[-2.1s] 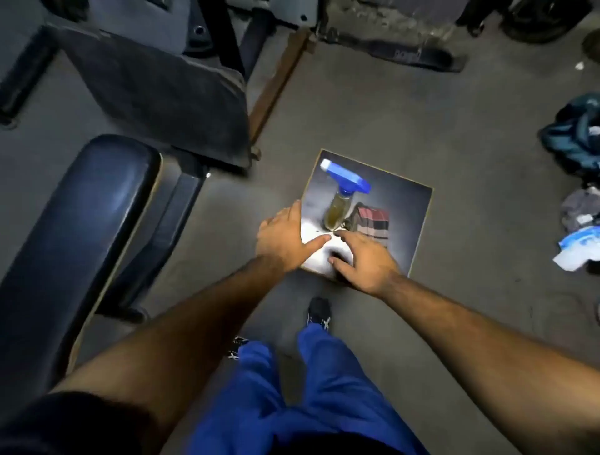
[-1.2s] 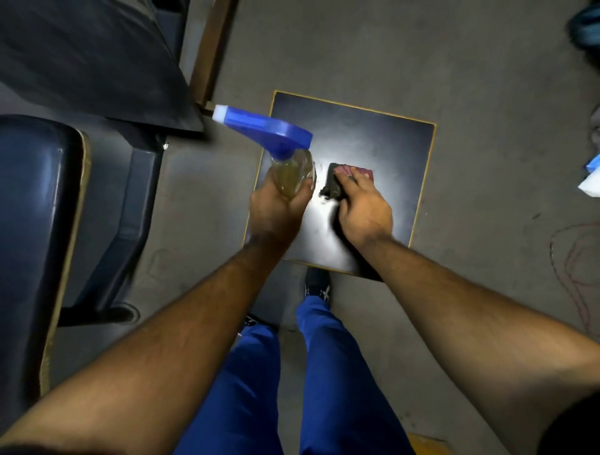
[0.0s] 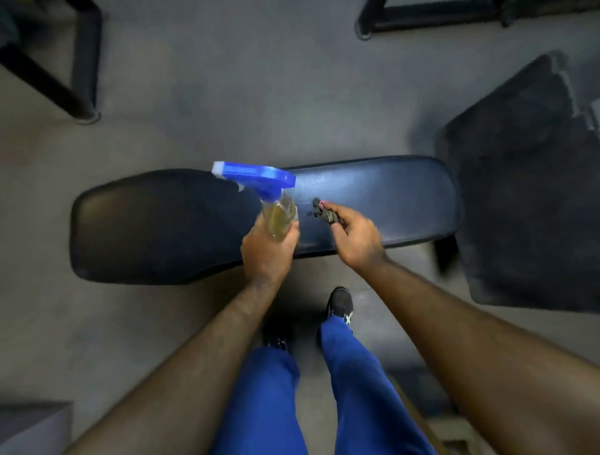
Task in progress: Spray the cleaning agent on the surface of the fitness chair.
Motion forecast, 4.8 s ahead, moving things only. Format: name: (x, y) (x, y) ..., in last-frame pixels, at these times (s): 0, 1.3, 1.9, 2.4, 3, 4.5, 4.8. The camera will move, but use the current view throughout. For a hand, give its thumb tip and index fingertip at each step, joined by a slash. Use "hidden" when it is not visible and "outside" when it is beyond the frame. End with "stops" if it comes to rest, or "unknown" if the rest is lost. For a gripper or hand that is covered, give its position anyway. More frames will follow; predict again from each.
spray bottle with blue nozzle and yellow liquid: (277, 212) (231, 182) (131, 209) (134, 212) (196, 215) (319, 262) (309, 280)
plaid rag: (328, 215) (312, 198) stops
left hand: (297, 222)/(284, 219) (212, 211)/(206, 198) (117, 222)/(95, 216) (121, 221)/(102, 214) (176, 210)/(159, 202) (257, 234)/(238, 223) (251, 236)/(236, 221)
right hand: (337, 223)/(326, 202) (212, 182)/(204, 165) (95, 204)/(108, 199) (98, 201)/(111, 198) (161, 192)/(174, 193) (285, 231)/(294, 233) (281, 248)/(291, 252)

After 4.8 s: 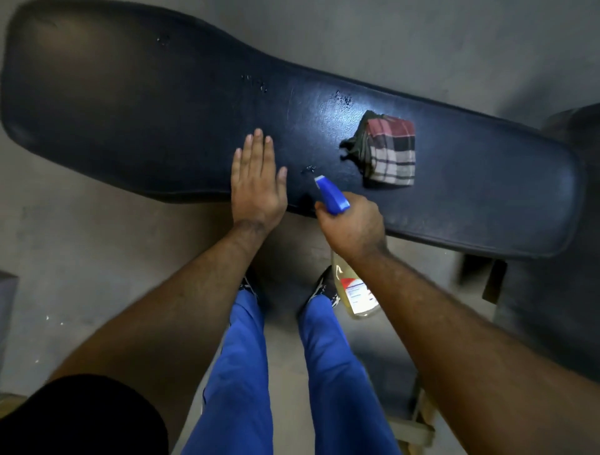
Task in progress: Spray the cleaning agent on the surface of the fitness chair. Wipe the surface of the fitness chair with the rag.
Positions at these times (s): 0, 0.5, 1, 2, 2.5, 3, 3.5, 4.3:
spray bottle with blue nozzle and yellow liquid: (349, 265) (303, 247) (256, 207) (192, 159) (247, 191) (279, 179) (466, 168) (503, 170)
left hand: (280, 168)/(265, 138) (178, 150)/(149, 123) (83, 126)/(53, 107) (38, 101)/(8, 86) (93, 119)/(65, 95) (165, 109)/(153, 78) (460, 196)/(464, 149) (513, 185)/(521, 154)
right hand: (319, 202)/(332, 214) (231, 189)/(243, 200) (139, 143)/(156, 152) (8, 71)/(14, 68) (96, 80)/(119, 99) (152, 66)/(185, 94) (561, 79)/(587, 83) (586, 161)/outside

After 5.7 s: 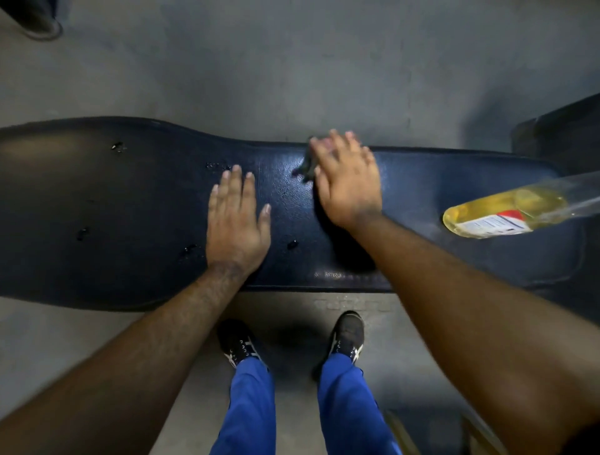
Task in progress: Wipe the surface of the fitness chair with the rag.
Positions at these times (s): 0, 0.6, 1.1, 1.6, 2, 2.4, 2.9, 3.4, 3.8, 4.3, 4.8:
plaid rag: (333, 159) (306, 179) (271, 231) (267, 200) (247, 174) (194, 179) (227, 169) (195, 239) (201, 202) (123, 233) (139, 148)
left hand: (265, 205)/(245, 175) (253, 205)/(241, 176) (219, 231)/(216, 200) (172, 220)/(164, 189) (170, 221)/(159, 190) (169, 220)/(158, 191) (165, 220)/(155, 191) (121, 235)/(122, 204) (72, 246)/(65, 217) (60, 223)/(48, 194) (64, 222)/(51, 194)
right hand: (321, 170)/(318, 142) (304, 195)/(292, 166) (255, 254)/(256, 216) (256, 219)/(251, 187) (223, 197)/(230, 163) (188, 209)/(172, 185) (206, 197)/(208, 161) (192, 263)/(179, 231) (179, 230)/(180, 196) (113, 271)/(96, 237) (116, 174)/(121, 142)

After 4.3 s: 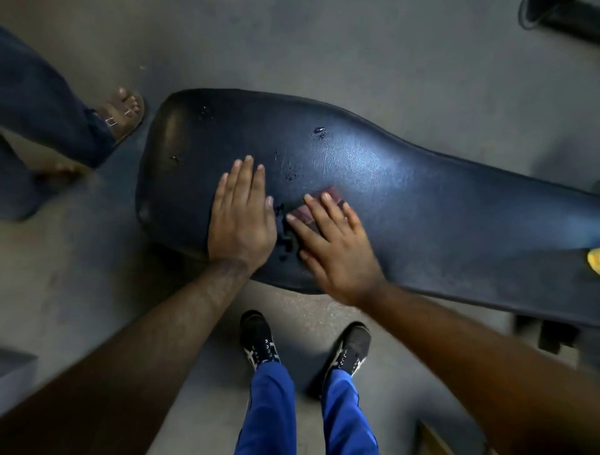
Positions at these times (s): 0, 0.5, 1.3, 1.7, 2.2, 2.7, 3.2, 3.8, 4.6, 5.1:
plaid rag: (311, 216) (338, 135) (310, 102) (293, 171) (301, 195) (228, 206) (247, 115) (193, 88) (203, 105) (157, 167)
left hand: (266, 196)/(254, 165) (267, 195)/(253, 164) (265, 196)/(252, 166) (262, 198)/(253, 169) (207, 217)/(205, 187) (173, 192)/(163, 160) (177, 183)/(160, 157) (176, 184)/(157, 158) (175, 185)/(159, 162) (126, 220)/(111, 194)
right hand: (303, 251)/(292, 215) (320, 158)/(324, 127) (306, 125)/(301, 97) (287, 201)/(276, 165) (287, 220)/(286, 183) (223, 240)/(208, 203) (238, 142)/(236, 107) (192, 116)/(179, 87) (208, 131)/(194, 101) (165, 189)/(146, 169)

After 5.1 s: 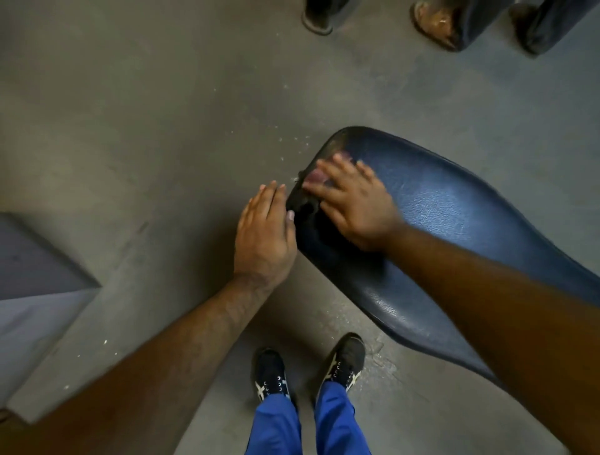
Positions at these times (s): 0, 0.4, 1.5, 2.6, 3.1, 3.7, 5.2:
plaid rag: (323, 180) (329, 183) (331, 216) (355, 148) (394, 168) (365, 214) (421, 199)
left hand: (288, 214)/(280, 187) (271, 222)/(265, 196) (360, 229)/(342, 198) (375, 148)/(364, 125) (414, 180)/(412, 154) (384, 234)/(385, 204) (444, 219)/(436, 185)
right hand: (325, 200)/(310, 178) (315, 210)/(311, 185) (391, 223)/(393, 195) (423, 201)/(434, 178) (442, 207)/(451, 177) (426, 230)/(444, 206) (494, 275)/(506, 249)

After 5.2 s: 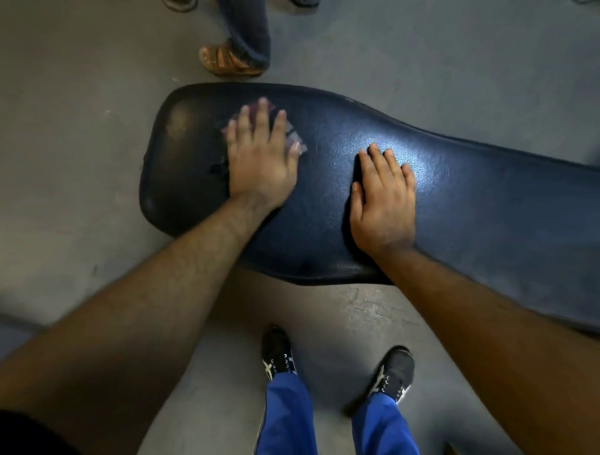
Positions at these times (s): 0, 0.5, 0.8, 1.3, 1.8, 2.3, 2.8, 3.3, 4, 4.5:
plaid rag: (262, 136) (308, 119) (316, 117) (323, 204) (308, 216) (379, 221) (341, 127) (397, 152) (398, 199) (469, 251)
left hand: (290, 147)/(275, 117) (332, 135)/(324, 105) (336, 128)/(333, 101) (352, 228)/(347, 193) (341, 227)/(324, 197) (409, 245)/(397, 211) (369, 129)/(350, 107) (426, 163)/(415, 134) (428, 214)/(414, 184) (505, 280)/(495, 244)
right hand: (358, 183)/(365, 152) (362, 185)/(373, 151) (373, 187)/(379, 151) (392, 217)/(394, 183) (405, 240)/(413, 210) (446, 215)/(455, 192) (456, 206)/(464, 179) (465, 205)/(463, 179) (499, 241)/(503, 211) (535, 241)/(531, 212)

